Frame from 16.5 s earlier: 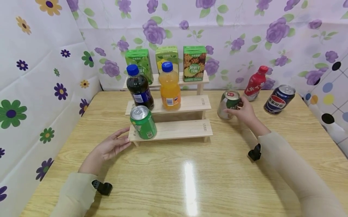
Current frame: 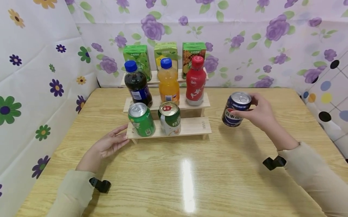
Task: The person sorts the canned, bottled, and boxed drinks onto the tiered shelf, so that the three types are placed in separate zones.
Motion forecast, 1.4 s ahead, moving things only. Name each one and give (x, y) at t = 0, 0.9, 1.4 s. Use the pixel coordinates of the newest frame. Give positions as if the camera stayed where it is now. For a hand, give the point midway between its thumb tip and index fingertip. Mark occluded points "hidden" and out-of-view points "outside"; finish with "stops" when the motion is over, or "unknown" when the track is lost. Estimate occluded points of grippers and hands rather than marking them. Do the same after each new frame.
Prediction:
blue Pepsi can: (236, 110) (205, 115) (196, 117)
right hand: (233, 104) (203, 110) (193, 112)

